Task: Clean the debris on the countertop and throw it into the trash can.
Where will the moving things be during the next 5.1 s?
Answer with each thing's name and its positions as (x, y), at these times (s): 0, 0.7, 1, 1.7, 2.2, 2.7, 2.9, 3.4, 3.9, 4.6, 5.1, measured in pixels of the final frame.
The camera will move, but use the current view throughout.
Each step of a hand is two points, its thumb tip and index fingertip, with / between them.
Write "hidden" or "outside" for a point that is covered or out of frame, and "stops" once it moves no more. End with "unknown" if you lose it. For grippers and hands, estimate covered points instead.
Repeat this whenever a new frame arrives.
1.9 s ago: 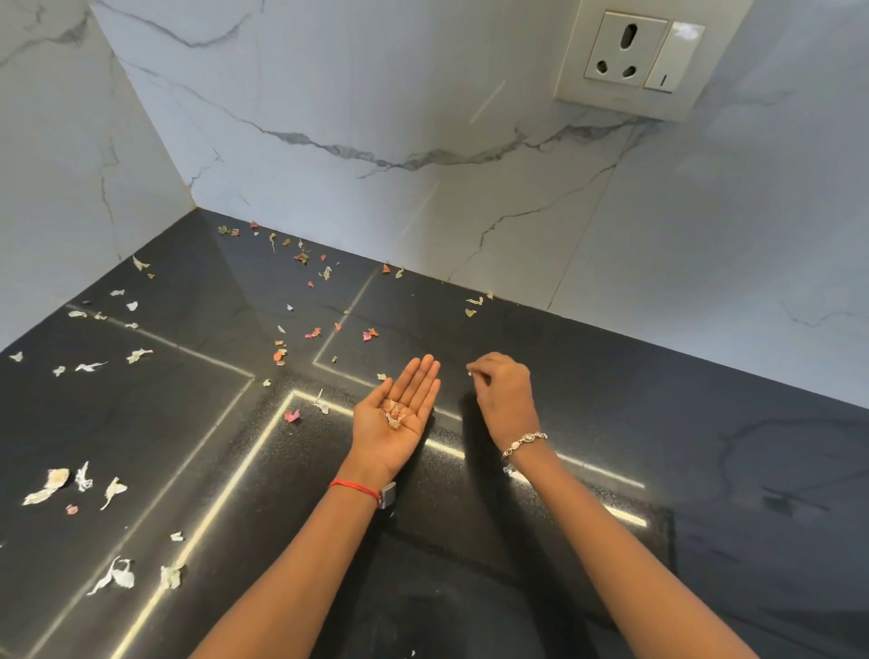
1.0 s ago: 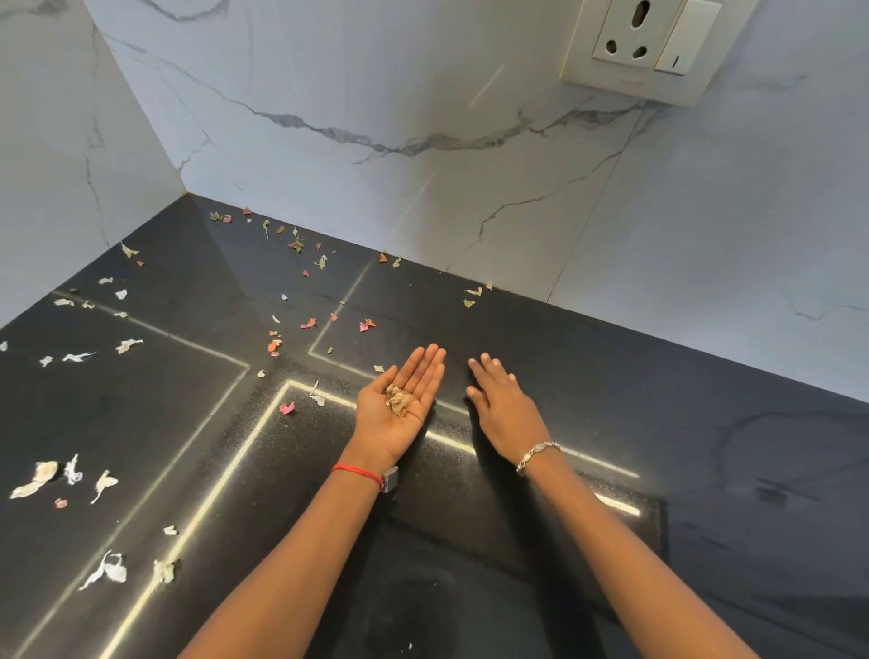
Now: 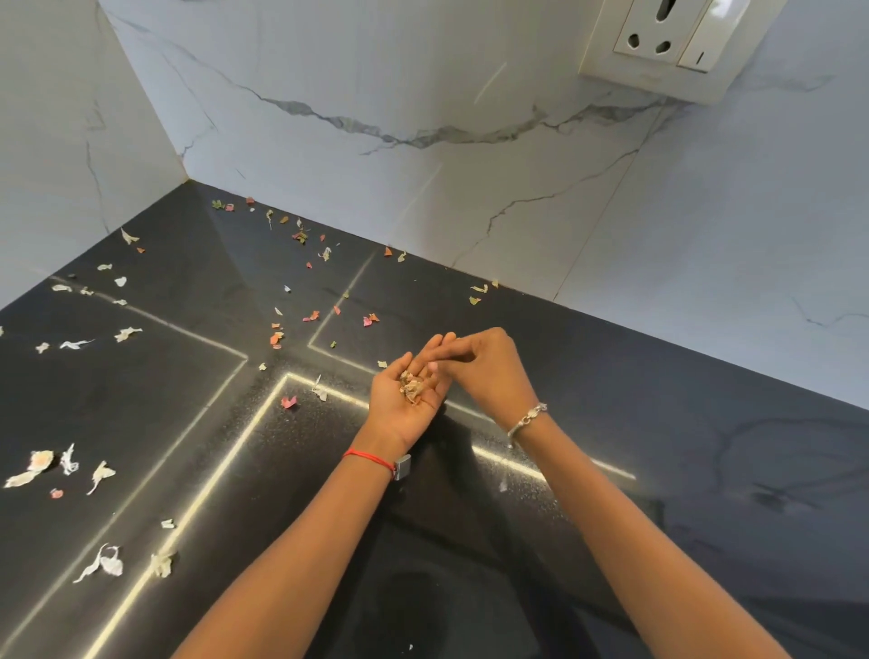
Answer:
bunch of dry peel scraps: (411, 387) (389, 348) (383, 350) (348, 388) (339, 433) (361, 405) (355, 397) (286, 407) (211, 425) (212, 443) (220, 447)
left hand: (417, 357)/(449, 341) (393, 319)/(422, 304) (389, 319)/(417, 306) (354, 350)/(385, 335) (339, 393)/(376, 381) (363, 378)/(390, 363) (358, 370)/(389, 355) (289, 382)/(315, 362) (211, 393)/(239, 369) (212, 411)/(240, 385) (226, 412)/(240, 388)
right hand: (432, 362)/(425, 352) (482, 295)/(476, 292) (489, 293)/(472, 286) (449, 391)/(431, 389) (439, 410)/(430, 411) (378, 378)/(357, 370) (437, 329)/(421, 319) (356, 346)/(387, 310) (291, 331)/(297, 299) (326, 361)/(316, 362) (234, 420)/(200, 417)

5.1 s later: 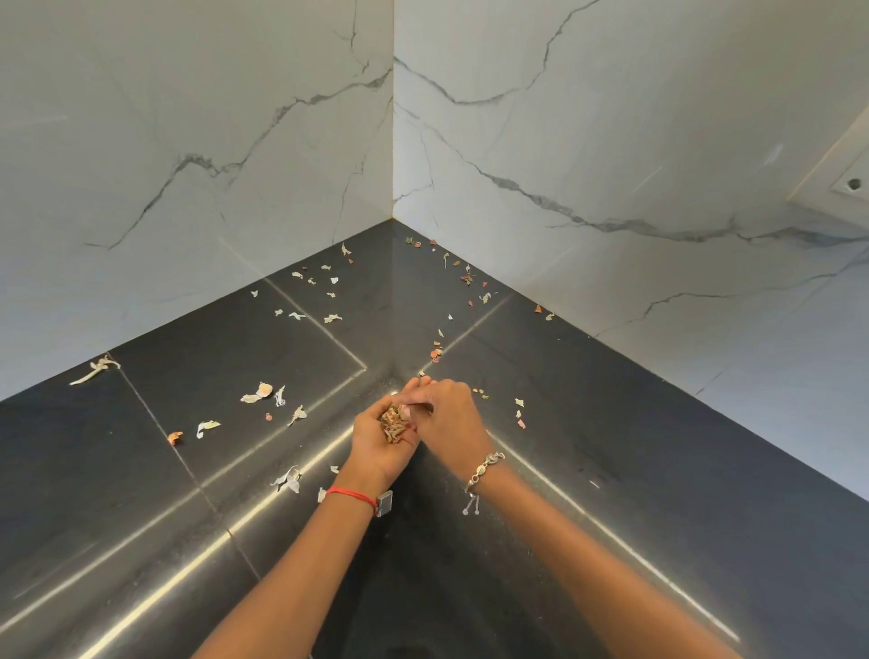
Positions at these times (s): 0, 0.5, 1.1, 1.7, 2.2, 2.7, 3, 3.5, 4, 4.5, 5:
bunch of dry peel scraps: (394, 423) (402, 416) (388, 411) (382, 416) (392, 418) (363, 425) (297, 454) (237, 506) (231, 526) (207, 525) (212, 520)
left hand: (403, 397)/(422, 381) (407, 390)/(425, 382) (392, 388)/(407, 376) (384, 394)/(400, 382) (418, 388)/(422, 382) (365, 403)/(383, 390) (301, 425)/(316, 413) (239, 479)/(261, 461) (233, 492)/(255, 476) (208, 496)/(229, 478) (215, 491)/(236, 472)
right hand: (415, 404)/(392, 393) (491, 401)/(530, 387) (420, 402)/(434, 373) (473, 412)/(457, 411) (406, 408)/(386, 392) (455, 423)/(451, 392) (463, 523)/(448, 501) (307, 479)/(305, 464) (313, 465)/(291, 447) (354, 503)/(315, 473) (293, 462)/(283, 461)

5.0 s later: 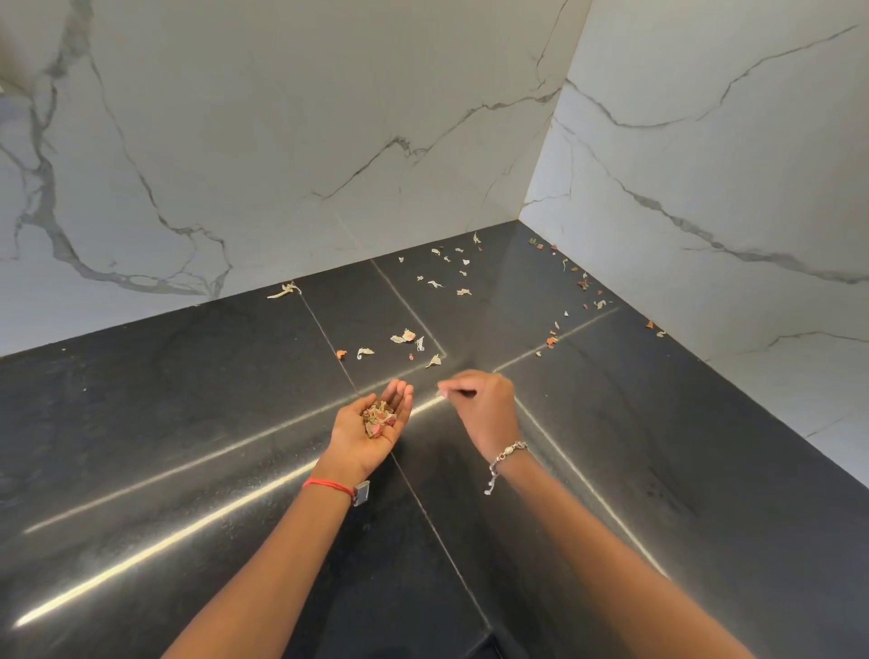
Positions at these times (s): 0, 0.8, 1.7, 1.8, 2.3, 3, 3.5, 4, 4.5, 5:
bunch of dry peel scraps: (377, 417) (368, 380) (368, 380) (363, 382) (357, 390) (360, 408) (358, 393) (313, 370) (314, 344) (269, 327)
left hand: (380, 396)/(402, 385) (370, 361)/(381, 351) (371, 364)/(382, 352) (367, 366)/(376, 353) (359, 375)/(368, 362) (365, 393)/(374, 380) (367, 375)/(375, 366) (314, 354)/(324, 339) (317, 330)/(325, 318) (264, 313)/(272, 296)
right hand: (449, 388)/(441, 385) (416, 347)/(396, 322) (388, 331)/(371, 324) (415, 329)/(399, 320) (430, 395)/(416, 400) (398, 467)/(389, 459) (356, 357)/(337, 350) (368, 358)/(338, 347) (323, 319)/(308, 316) (299, 291)/(274, 280)

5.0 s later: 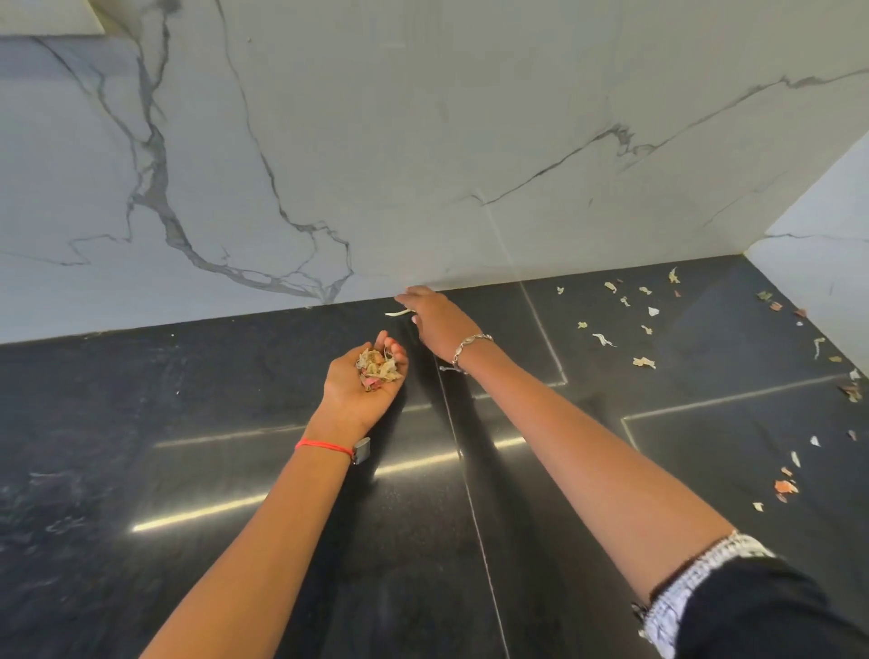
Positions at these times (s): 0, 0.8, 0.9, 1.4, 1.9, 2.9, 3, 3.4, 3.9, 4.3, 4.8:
bunch of dry peel scraps: (377, 367) (484, 376) (506, 375) (502, 356) (513, 356) (520, 337) (520, 336) (520, 337) (526, 338) (544, 340) (568, 350)
left hand: (376, 345)/(389, 330) (490, 357)/(505, 350) (505, 356)/(522, 346) (499, 340)/(519, 328) (512, 337)/(535, 327) (520, 319)/(542, 305) (522, 318)/(544, 305) (520, 318)/(544, 305) (526, 319)/(549, 306) (545, 320)/(569, 309) (568, 330)/(596, 319)
right hand: (423, 317)/(398, 295) (490, 354)/(482, 344) (539, 338)/(528, 327) (570, 334)/(590, 307) (595, 335)/(580, 332) (598, 294)/(596, 283) (602, 291)/(612, 274) (624, 296)/(612, 299) (617, 306)/(615, 292) (646, 340)/(631, 321) (670, 356)/(652, 357)

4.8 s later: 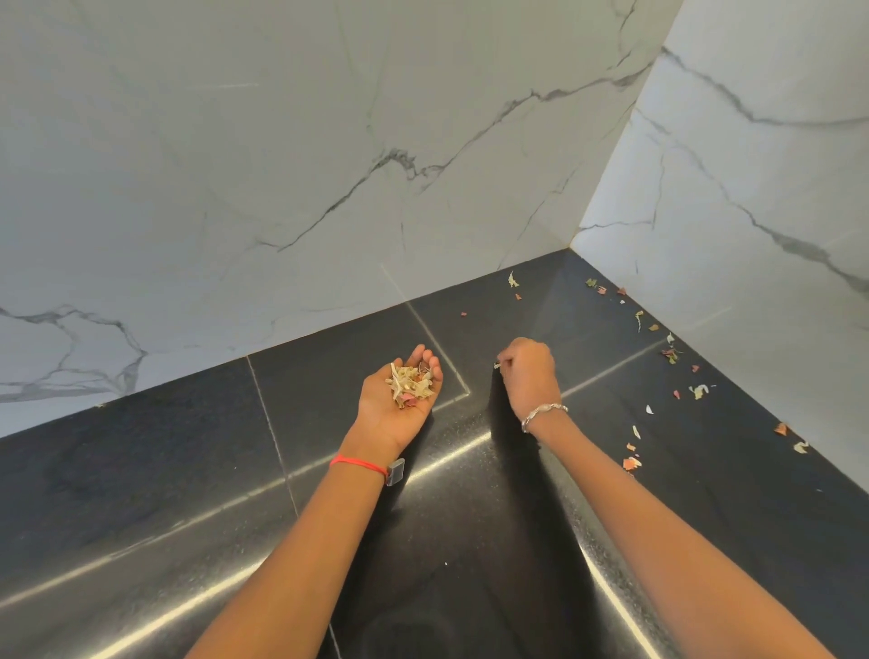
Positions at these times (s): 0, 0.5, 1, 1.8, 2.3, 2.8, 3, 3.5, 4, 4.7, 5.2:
bunch of dry peel scraps: (410, 383) (425, 366) (407, 354) (406, 366) (437, 393) (505, 418) (527, 415) (526, 426) (529, 457) (624, 440) (601, 436)
left hand: (408, 361)/(427, 345) (427, 347)/(443, 332) (405, 336)/(425, 320) (404, 345)/(427, 329) (435, 370)/(460, 355) (510, 398)/(526, 390) (524, 393)/(553, 383) (521, 405)/(553, 394) (524, 432)/(556, 423) (628, 422)/(652, 418) (598, 413)/(633, 408)
right hand: (517, 360)/(504, 364) (445, 321)/(428, 313) (521, 298)/(514, 287) (499, 361)/(479, 347) (538, 381)/(529, 382) (531, 397)/(503, 388) (594, 383)/(576, 362) (595, 472)/(608, 430) (625, 589)/(618, 566) (665, 427)/(645, 409) (659, 509)/(642, 511)

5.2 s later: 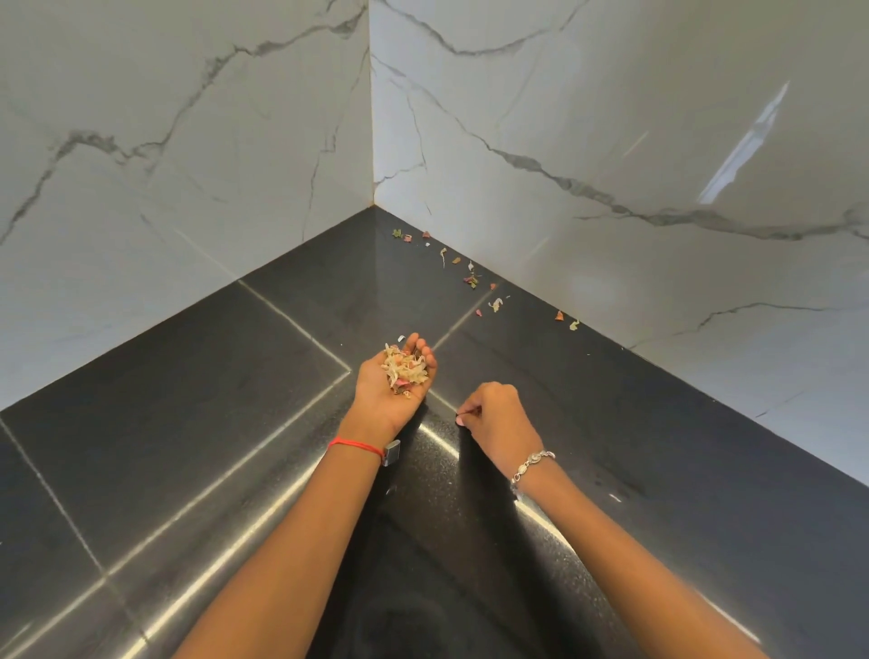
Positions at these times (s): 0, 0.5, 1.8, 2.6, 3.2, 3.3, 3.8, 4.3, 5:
bunch of dry peel scraps: (405, 368) (391, 376) (365, 366) (424, 348) (427, 347) (429, 347) (417, 332) (402, 324) (402, 324)
left hand: (401, 349)/(420, 335) (387, 357)/(409, 341) (359, 347)/(377, 331) (422, 329)/(438, 316) (424, 327)/(443, 316) (426, 328)/(447, 317) (413, 314)/(431, 300) (398, 305)/(416, 293) (397, 306)/(419, 294)
right hand: (469, 413)/(460, 419) (426, 344)/(426, 364) (407, 350)/(408, 354) (545, 317)/(530, 294) (550, 325)/(543, 321) (508, 311)/(502, 302) (487, 289)/(484, 273) (449, 279)/(462, 258) (458, 274)/(457, 264)

